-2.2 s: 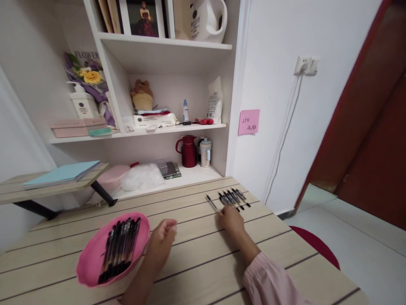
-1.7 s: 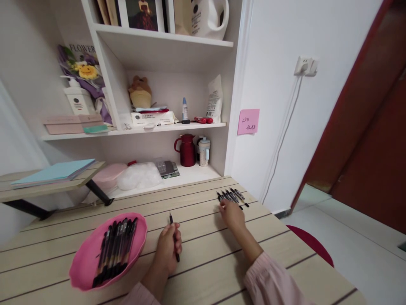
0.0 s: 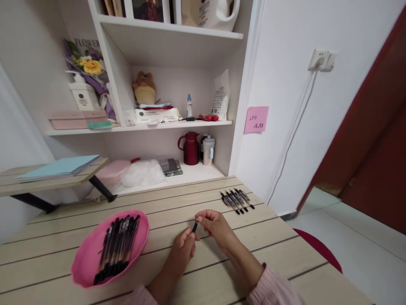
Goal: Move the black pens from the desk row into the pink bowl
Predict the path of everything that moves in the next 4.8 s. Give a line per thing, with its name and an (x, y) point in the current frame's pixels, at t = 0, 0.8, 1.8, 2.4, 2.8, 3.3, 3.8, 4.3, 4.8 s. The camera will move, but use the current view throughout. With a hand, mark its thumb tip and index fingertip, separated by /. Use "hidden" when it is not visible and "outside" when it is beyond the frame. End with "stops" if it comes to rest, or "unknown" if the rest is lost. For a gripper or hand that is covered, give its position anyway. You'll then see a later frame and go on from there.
clear pen cap with black clip: hidden hidden hidden hidden hidden (223, 197) (223, 197) (216, 205) (205, 203)
right hand: (196, 218)/(196, 219) (197, 223)/(201, 226) (195, 222)/(200, 225) (195, 223)/(200, 225) (195, 224)/(198, 223) (195, 222)/(201, 226) (226, 202)/(227, 202) (222, 208)/(221, 205) (204, 204)/(207, 199)

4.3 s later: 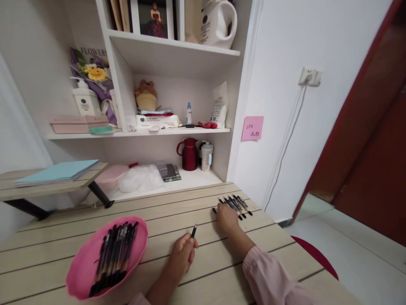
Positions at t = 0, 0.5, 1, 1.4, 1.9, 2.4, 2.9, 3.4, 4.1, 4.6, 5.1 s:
black gel pen: (191, 240) (192, 241) (193, 241) (191, 242) (192, 243) (194, 244) (115, 234) (108, 242) (103, 260) hidden hidden
black gel pen: hidden hidden hidden hidden hidden (232, 213) (232, 213) (229, 211) (177, 245) (185, 237) (193, 242)
clear pen cap with black clip: (215, 211) (206, 209) (203, 217) (196, 229) (196, 230) (198, 232) (119, 221) hidden hidden hidden hidden
left hand: (194, 237)/(196, 247) (196, 239)/(197, 248) (196, 239)/(198, 248) (196, 245)/(197, 249) (198, 246)/(196, 249) (196, 242)/(198, 247) (122, 231)/(121, 229) (116, 239)/(113, 244) (178, 231)/(178, 236) (187, 234)/(189, 243) (197, 242)/(197, 250)
right hand: (221, 214)/(220, 211) (205, 210)/(207, 205) (201, 215)/(202, 215) (193, 229)/(198, 232) (193, 229)/(198, 234) (197, 226)/(196, 227) (207, 220)/(208, 225) (235, 218)/(235, 218) (217, 218)/(217, 220) (235, 212)/(233, 212) (201, 215)/(200, 216)

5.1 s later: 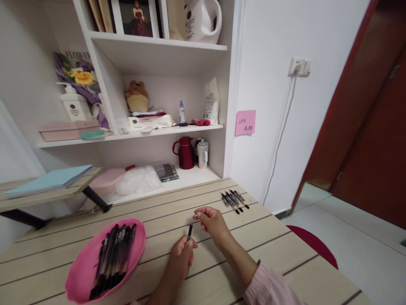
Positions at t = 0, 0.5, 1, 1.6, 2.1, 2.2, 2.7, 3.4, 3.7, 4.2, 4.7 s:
right hand: (197, 213)/(195, 214) (192, 220)/(193, 223) (193, 224)/(194, 225) (192, 224)/(190, 224) (191, 224)/(194, 226) (191, 225)/(191, 225) (192, 225)/(192, 226) (194, 221)/(191, 225) (194, 219)/(195, 228) (203, 208)/(204, 213) (225, 205)/(223, 203)

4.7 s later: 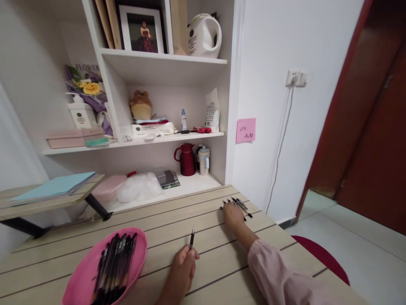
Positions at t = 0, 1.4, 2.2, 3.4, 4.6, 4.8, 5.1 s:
black gel pen: (190, 247) (194, 249) (191, 246) (101, 261) hidden hidden hidden
black gel pen: hidden (236, 216) (236, 216) (236, 216) (188, 244) (186, 240) (190, 240)
clear pen cap with black clip: (224, 205) (200, 231) (194, 234) hidden hidden hidden hidden
left hand: (196, 248)/(197, 258) (200, 251)/(200, 260) (194, 246)/(197, 250) (135, 241)/(134, 243) (190, 237)/(190, 242) (189, 237)/(190, 244) (193, 237)/(195, 247)
right hand: (228, 214)/(226, 212) (193, 233)/(197, 236) (199, 226)/(199, 237) (197, 240)/(198, 246) (219, 225)/(219, 227) (236, 210)/(236, 209) (238, 214)/(236, 214)

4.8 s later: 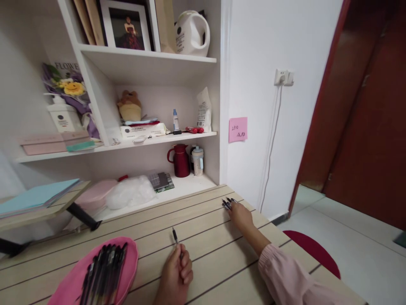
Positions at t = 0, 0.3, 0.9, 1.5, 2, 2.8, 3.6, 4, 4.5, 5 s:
black gel pen: (178, 248) (182, 248) (196, 251) stops
left hand: (182, 243)/(183, 251) (186, 244)/(189, 254) (200, 253)/(203, 263) stops
right hand: (230, 210)/(230, 209) (232, 215)/(231, 214) (202, 219)/(200, 219) (197, 227)/(198, 230) (199, 226)/(199, 232) (199, 232)/(199, 235) (199, 235)/(200, 235) (200, 233)/(200, 234) (200, 233)/(202, 235) (200, 234)/(203, 237)

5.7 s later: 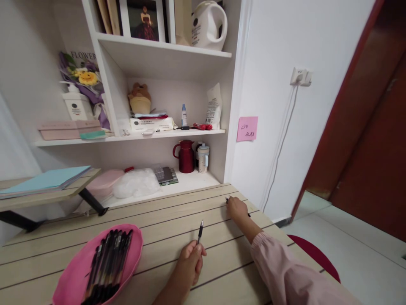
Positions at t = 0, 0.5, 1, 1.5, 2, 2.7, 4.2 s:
black gel pen: (199, 241) (198, 243) (200, 243) (200, 244) (198, 243) (199, 243) (93, 259)
clear pen cap with black clip: (227, 201) (206, 213) (212, 211) (207, 222) (203, 231) (202, 230) (97, 247)
left hand: (202, 243)/(204, 255) (202, 244)/(204, 255) (204, 245)/(205, 256) (204, 245)/(205, 255) (204, 244)/(205, 254) (202, 243)/(202, 255) (97, 252)/(95, 263)
right hand: (228, 206)/(228, 207) (207, 218)/(207, 216) (209, 213)/(208, 212) (201, 222)/(205, 224) (201, 221)/(203, 229) (198, 225)/(201, 233) (203, 223)/(204, 231)

